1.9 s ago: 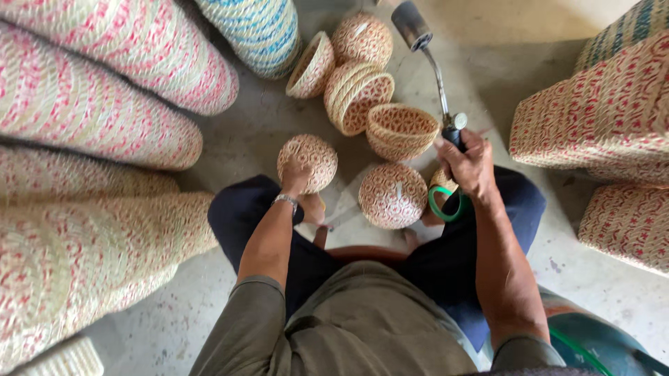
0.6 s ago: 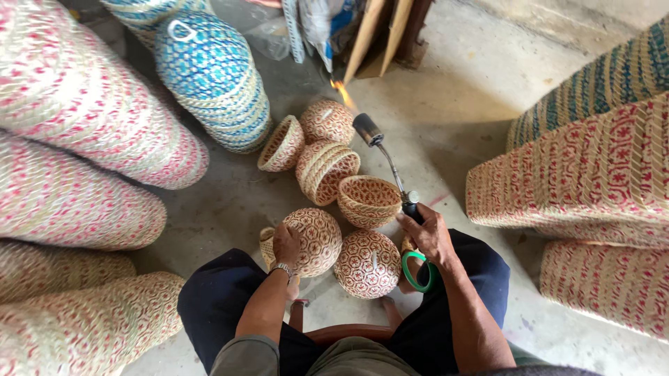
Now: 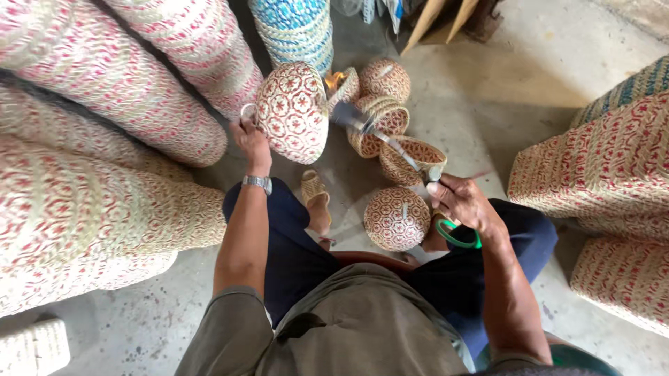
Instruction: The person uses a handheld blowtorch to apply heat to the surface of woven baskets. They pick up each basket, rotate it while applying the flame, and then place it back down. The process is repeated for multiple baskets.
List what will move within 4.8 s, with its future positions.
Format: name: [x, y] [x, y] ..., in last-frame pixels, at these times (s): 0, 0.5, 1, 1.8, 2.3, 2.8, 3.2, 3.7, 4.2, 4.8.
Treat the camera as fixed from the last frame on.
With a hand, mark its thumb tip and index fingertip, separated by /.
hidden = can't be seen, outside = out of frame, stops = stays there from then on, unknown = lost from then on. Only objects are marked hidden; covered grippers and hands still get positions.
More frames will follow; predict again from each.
handheld gas blowtorch: [397, 148] [394, 146] [402, 147] [389, 178] [400, 145] [376, 170] [415, 123] [443, 109] [436, 114] [364, 169]
red-patterned woven basket: [292, 112] [270, 121] [278, 116] [256, 80] [284, 109] [290, 110] [328, 136] [387, 188] [384, 188] [327, 126]
left hand: [245, 118]/[249, 119] [223, 111]/[232, 114] [232, 113]/[252, 106] [219, 105]/[227, 96] [242, 118]/[251, 118] [252, 121]/[266, 107] [295, 152]/[315, 136] [317, 157]/[321, 141] [336, 188]/[335, 183] [314, 173]/[301, 158]
right hand: [433, 183]/[433, 192] [428, 185]/[437, 199] [430, 183]/[440, 198] [428, 208]/[438, 222] [431, 185]/[434, 201] [411, 195]/[418, 203] [393, 173]/[405, 176] [434, 165]/[450, 160] [433, 159]/[451, 160] [383, 196]/[395, 191]

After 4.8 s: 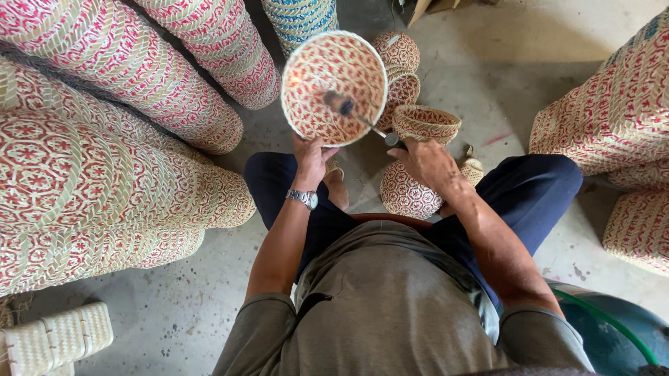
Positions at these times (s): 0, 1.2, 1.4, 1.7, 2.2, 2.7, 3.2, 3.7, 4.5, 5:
handheld gas blowtorch: [372, 126] [396, 122] [398, 99] [385, 130] [437, 108] [423, 121] [419, 121] [413, 107] [402, 118] [396, 101]
red-patterned woven basket: [333, 89] [313, 75] [328, 84] [337, 85] [322, 86] [290, 79] [296, 77] [313, 83] [283, 59] [293, 73]
left hand: [322, 138]/[309, 124] [313, 127]/[291, 116] [322, 132]/[304, 120] [311, 126]/[300, 118] [283, 112]/[286, 108] [243, 49]/[240, 36] [284, 53]/[282, 31] [282, 74]/[287, 63] [234, 87]/[242, 71] [243, 74]/[246, 67]
right hand: [392, 152]/[404, 147] [415, 157]/[428, 155] [410, 138]/[423, 145] [404, 155]/[416, 154] [448, 143]/[458, 154] [456, 154]/[462, 177] [449, 152]/[455, 173] [439, 136]/[447, 159] [438, 145]/[448, 166] [438, 130]/[449, 152]

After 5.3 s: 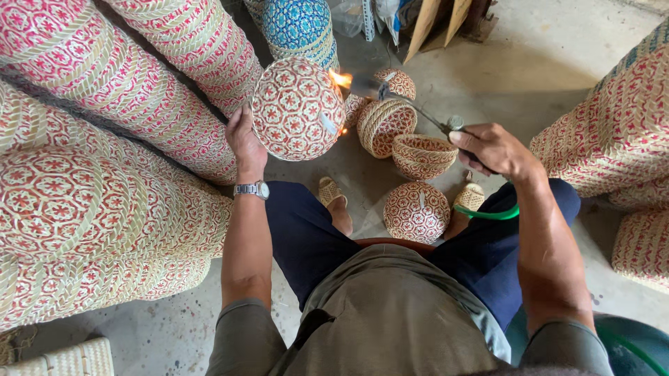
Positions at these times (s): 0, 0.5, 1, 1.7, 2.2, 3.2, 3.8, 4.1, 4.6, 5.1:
handheld gas blowtorch: [422, 112] [395, 139] [459, 102] [462, 116] [459, 105] [454, 100] [466, 94] [460, 88] [457, 96] [420, 121]
red-patterned woven basket: [298, 109] [287, 98] [225, 89] [13, 191] [9, 200] stops
red-patterned woven basket: [424, 149] [424, 149] [424, 149] [424, 149] [424, 149] [424, 149] [424, 149] [416, 139] [371, 167] [386, 179]
red-patterned woven basket: [422, 167] [422, 167] [422, 167] [422, 167] [422, 167] [422, 167] [422, 167] [411, 152] [384, 169] [401, 175]
left hand: [244, 107]/[249, 100] [246, 114]/[251, 104] [189, 125]/[173, 108] outside [20, 192]/outside [372, 196]/[366, 174] [404, 193]/[407, 170] [418, 173]/[423, 153] [385, 191]/[386, 187] [404, 173]/[410, 166]
right hand: [448, 136]/[462, 160] [428, 154]/[444, 172] [474, 135]/[473, 155] [466, 129]/[464, 141] [470, 134]/[470, 146] [452, 129]/[451, 133] [457, 123]/[460, 130] [453, 130]/[460, 139] [450, 140]/[459, 147] [407, 165]/[437, 155]

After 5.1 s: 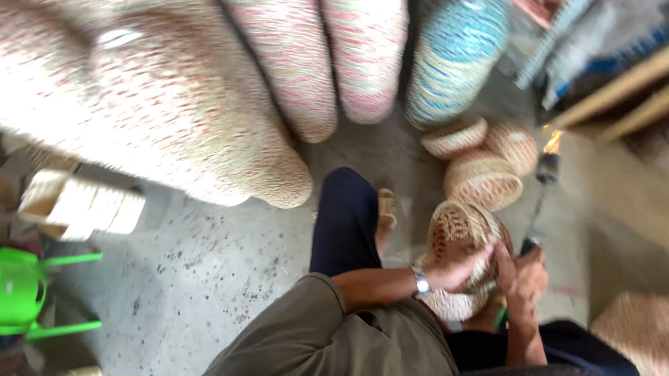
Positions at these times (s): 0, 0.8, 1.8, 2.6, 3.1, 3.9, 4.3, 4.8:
handheld gas blowtorch: [537, 212] [541, 235] [525, 226] [539, 227] [510, 230] [504, 231] [530, 204] [552, 222]
red-patterned woven basket: [463, 240] [462, 227] [430, 98] [430, 122] [440, 118] [427, 110] [437, 134] [422, 123]
red-patterned woven basket: [481, 248] hidden [442, 229] stops
left hand: [486, 248]/[495, 246] [462, 240]/[463, 237] [364, 95]/[383, 84] [396, 90]/[385, 107] [405, 100]/[401, 112] [381, 102]/[395, 93] [404, 117]/[408, 133] [376, 101]/[393, 96]
right hand: [494, 243]/[530, 254] [513, 248]/[532, 269] [529, 280]/[526, 298] [539, 281]/[534, 299] [528, 280]/[528, 295] [517, 272]/[518, 291] [538, 255]/[539, 273] [562, 266]/[557, 286]

